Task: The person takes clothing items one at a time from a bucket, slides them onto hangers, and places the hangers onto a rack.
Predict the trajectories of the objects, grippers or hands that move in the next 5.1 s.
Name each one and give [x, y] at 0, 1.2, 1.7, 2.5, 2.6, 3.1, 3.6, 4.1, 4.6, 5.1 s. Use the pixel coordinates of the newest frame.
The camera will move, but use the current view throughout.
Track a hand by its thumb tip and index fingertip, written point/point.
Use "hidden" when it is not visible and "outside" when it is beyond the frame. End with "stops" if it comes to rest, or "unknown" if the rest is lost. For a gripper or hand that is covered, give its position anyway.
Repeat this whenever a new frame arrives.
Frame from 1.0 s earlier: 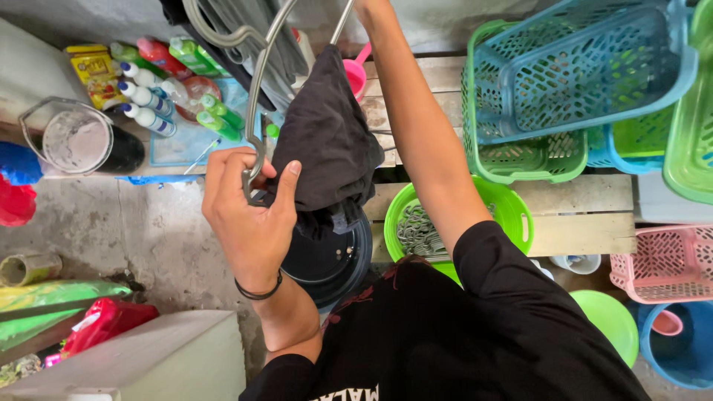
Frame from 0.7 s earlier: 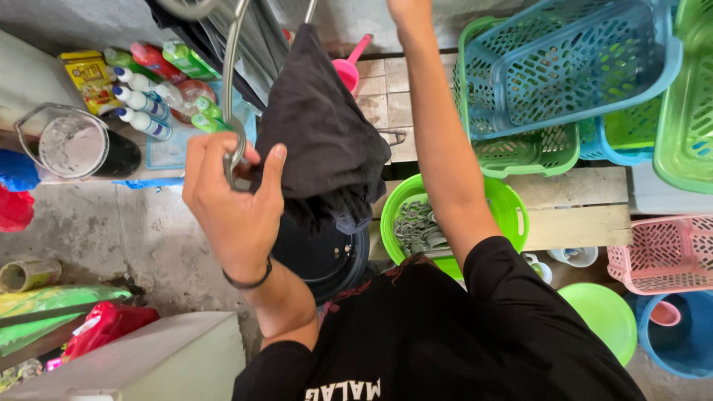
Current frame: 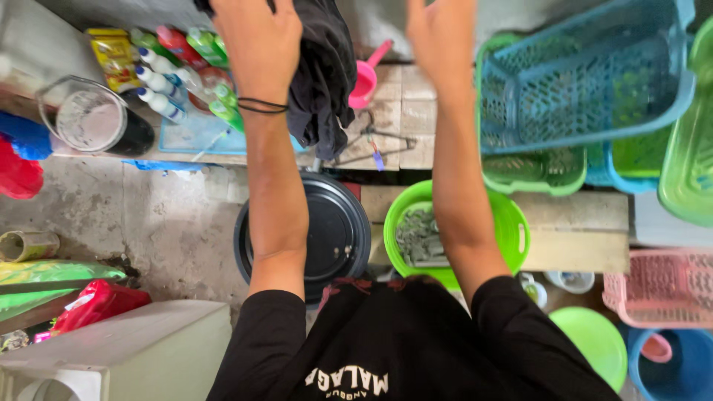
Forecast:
dark grey garment: [321, 72] [293, 57] outside hidden hidden hidden hidden hidden hidden hidden
left hand: outside outside [336, 78]/[320, 60] [544, 381]/[534, 376] outside outside outside outside outside outside

